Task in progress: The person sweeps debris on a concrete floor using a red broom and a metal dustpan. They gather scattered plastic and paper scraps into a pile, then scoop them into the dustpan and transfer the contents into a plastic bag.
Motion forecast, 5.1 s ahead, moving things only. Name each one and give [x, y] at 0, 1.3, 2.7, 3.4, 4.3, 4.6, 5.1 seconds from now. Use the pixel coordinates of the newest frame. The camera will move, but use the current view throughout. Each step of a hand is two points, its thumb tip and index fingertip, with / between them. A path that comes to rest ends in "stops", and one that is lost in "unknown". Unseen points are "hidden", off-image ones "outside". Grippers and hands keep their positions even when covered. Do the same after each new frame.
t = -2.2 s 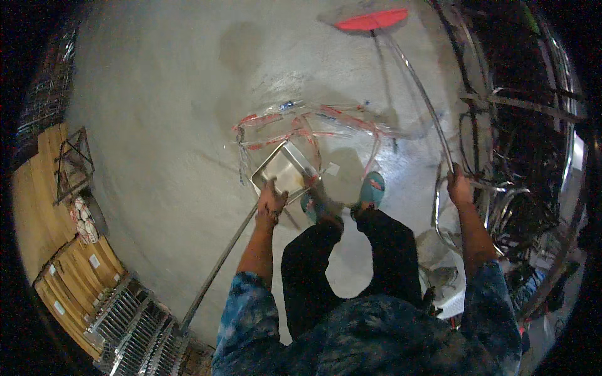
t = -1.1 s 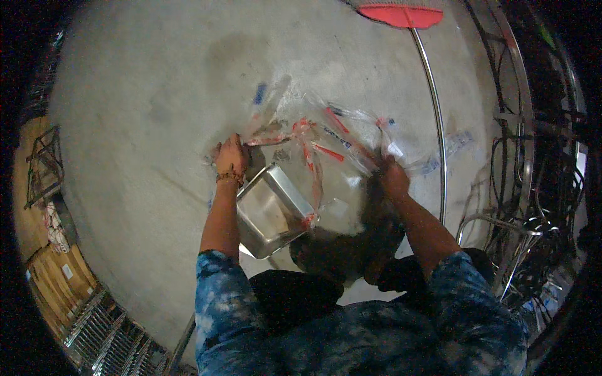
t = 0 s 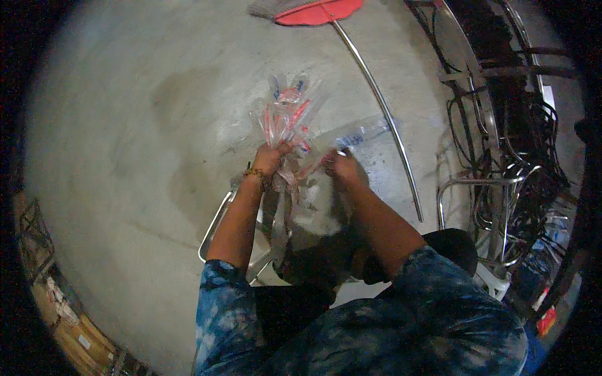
bunch of clear and red plastic wrappers: [287, 127] [208, 133] [226, 113] [309, 106] [305, 107] [302, 111] [220, 108]
small white paper scrap: [320, 222] [280, 224] [244, 235] stops
small white paper scrap: hidden hidden hidden [434, 121] [399, 143] [366, 154] [365, 156]
left hand: [291, 143]/[287, 146] [207, 129]/[209, 119] [202, 122]/[204, 113] [272, 130]/[270, 122] [266, 122]/[263, 110] [269, 121]/[266, 111] [200, 114]/[195, 94]
right hand: [328, 149]/[330, 152] [283, 219]/[286, 206] [302, 207]/[303, 204] [420, 131]/[429, 125] [384, 158]/[392, 149] [381, 161]/[391, 150] [358, 165]/[375, 154]

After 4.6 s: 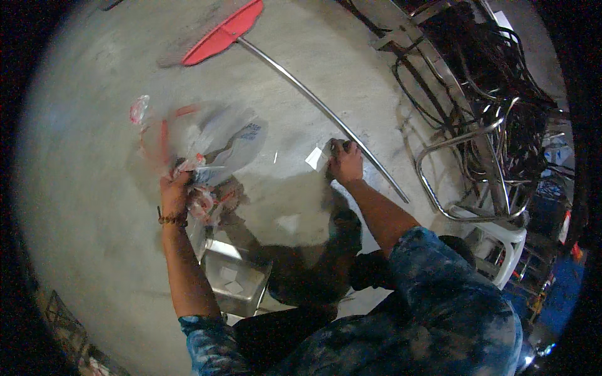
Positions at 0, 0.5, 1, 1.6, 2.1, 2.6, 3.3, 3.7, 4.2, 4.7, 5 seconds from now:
bunch of clear and red plastic wrappers: [193, 162] [129, 188] [105, 231] [154, 248] [165, 207] [165, 186] [171, 208] [152, 222] [151, 256] [177, 250] [233, 345]
small white paper scrap: [314, 157] [316, 159] [265, 223] hidden hidden hidden hidden hidden hidden hidden hidden
left hand: [189, 173]/[188, 163] [122, 199]/[117, 179] [96, 238]/[91, 213] [145, 244]/[129, 220] [190, 251]/[141, 218] [203, 277]/[166, 247] [174, 233]/[155, 211] [128, 252]/[138, 229] [128, 262]/[122, 256] [176, 262]/[151, 252] [240, 341]/[227, 334]
right hand: [334, 158]/[341, 142] [313, 170]/[326, 152] [256, 220]/[259, 210] [165, 276]/[143, 225] [158, 179]/[149, 184] [163, 196]/[156, 181] [173, 211]/[171, 203] [168, 231]/[166, 221] [177, 218]/[174, 230] [198, 251]/[198, 246] [329, 139]/[333, 129]

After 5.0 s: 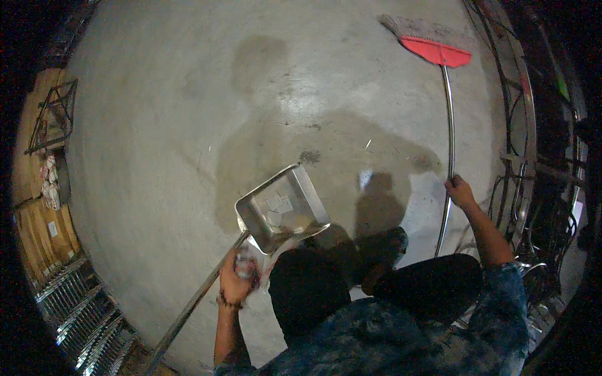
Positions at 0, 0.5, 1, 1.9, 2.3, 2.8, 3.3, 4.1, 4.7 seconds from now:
red broom with metal handle: [436, 53] [434, 52] outside [489, 118] [573, 96] [522, 62] [546, 303] outside outside
bunch of clear and red plastic wrappers: [247, 268] [231, 297] [244, 318] outside outside outside outside outside outside
left hand: [260, 270]/[249, 254] [213, 280]/[200, 269] [228, 305]/[213, 293] outside outside outside [200, 366]/[200, 360] outside outside
right hand: [443, 186]/[448, 183] [433, 214]/[438, 211] [484, 157]/[488, 146] [491, 342]/[504, 312] [513, 339]/[528, 312] [510, 261]/[518, 233] outside [535, 85]/[527, 84] [524, 137]/[526, 120]

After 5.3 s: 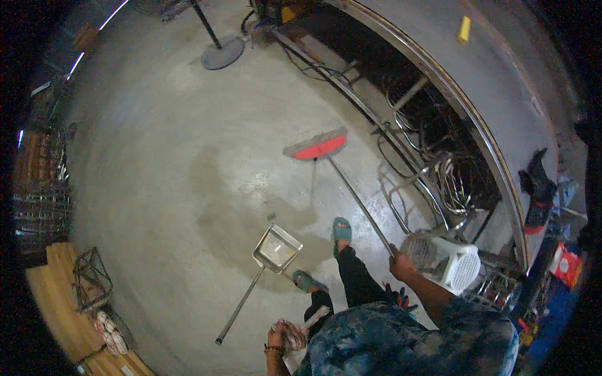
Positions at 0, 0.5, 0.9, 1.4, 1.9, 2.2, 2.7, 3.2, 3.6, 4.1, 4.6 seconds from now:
red broom with metal handle: [321, 148] [338, 100] [354, 166] [364, 219] [361, 200] [300, 201] [318, 201] [322, 185] [332, 181] [334, 184] [325, 186]
bunch of clear and red plastic wrappers: [293, 336] [279, 349] [271, 338] [278, 324] [387, 283] [360, 275] [364, 278] [363, 276] [370, 273] [371, 274] [366, 279]
bent chrome tube frame: [419, 193] [419, 193] [419, 193] [419, 193] [419, 193] [419, 193] [421, 196] [431, 184] [437, 172] [428, 161] [425, 158]
left hand: [282, 321]/[283, 325] [268, 334]/[277, 338] [264, 323]/[269, 327] [279, 307]/[277, 310] [387, 262]/[391, 262] [349, 255]/[361, 253] [355, 260]/[359, 260] [361, 259]/[361, 262] [368, 257]/[369, 261] [369, 256]/[367, 259] [365, 261]/[361, 262]
right hand: [392, 259]/[393, 243] [376, 201]/[378, 182] [382, 281]/[386, 262] [387, 327]/[387, 317] [423, 301]/[419, 287] [430, 248]/[422, 245] [433, 216]/[437, 210] [455, 192]/[456, 189] [468, 170]/[469, 167] [460, 162]/[462, 160] [453, 156]/[455, 155]

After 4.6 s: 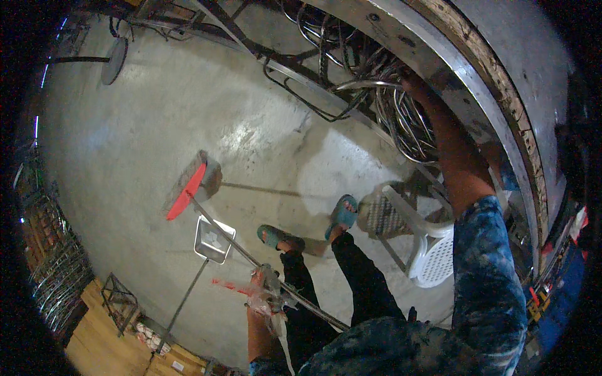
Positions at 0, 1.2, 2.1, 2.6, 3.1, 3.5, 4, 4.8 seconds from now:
red broom with metal handle: [187, 191] [181, 137] [347, 234] [352, 257] [377, 236] [289, 274] [229, 258] [169, 287]
bunch of clear and red plastic wrappers: [267, 293] [231, 315] [207, 331] [218, 349] [215, 347] [212, 343] [204, 342] [186, 327]
bent chrome tube frame: [362, 80] [384, 75] [384, 75] [384, 75] [384, 75] hidden hidden hidden
left hand: [260, 273]/[264, 268] [218, 303]/[230, 291] [198, 319]/[210, 319] [206, 342]/[218, 336] [205, 339]/[216, 334] [203, 333]/[212, 332] [189, 331]/[196, 329] [173, 322]/[170, 313]
right hand: [394, 75]/[403, 69] [299, 244]/[291, 220] [346, 345]/[354, 333] [349, 336]/[346, 334] [350, 319]/[354, 309] [320, 354]/[320, 344] [302, 359]/[310, 347] [264, 369]/[266, 358]

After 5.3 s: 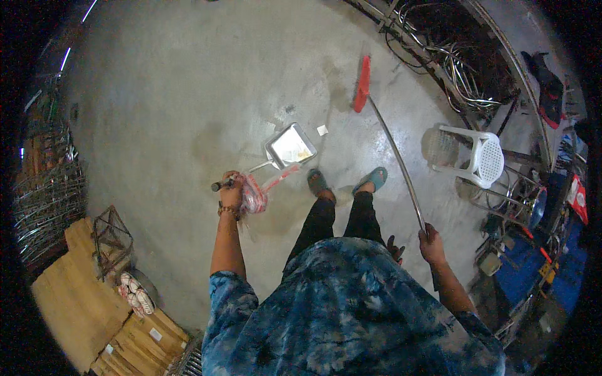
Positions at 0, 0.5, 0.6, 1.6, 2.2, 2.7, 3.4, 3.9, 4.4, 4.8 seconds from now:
red broom with metal handle: [363, 85] [295, 121] [296, 113] [312, 114] [315, 58] [316, 97] [384, 63] [346, 111] [437, 103] [430, 85]
bunch of clear and red plastic wrappers: [253, 195] [260, 192] [258, 193] [261, 196] [262, 197] [263, 201] [260, 202] [260, 204] stops
left hand: [243, 178]/[239, 176] [249, 173]/[244, 169] [247, 174]/[243, 171] [246, 182]/[241, 180] [244, 184]/[241, 184] [246, 187]/[244, 187] [245, 189]/[244, 189] [243, 192]/[242, 193] [244, 191]/[244, 192] [246, 192]/[247, 193]
right hand: [421, 231]/[423, 224] [378, 246]/[379, 239] [389, 252]/[390, 243] [389, 235]/[391, 220] [396, 177]/[398, 158] [367, 184]/[368, 168] [412, 134]/[415, 122] [400, 219]/[401, 201] [419, 159]/[424, 157] [389, 106]/[389, 108]

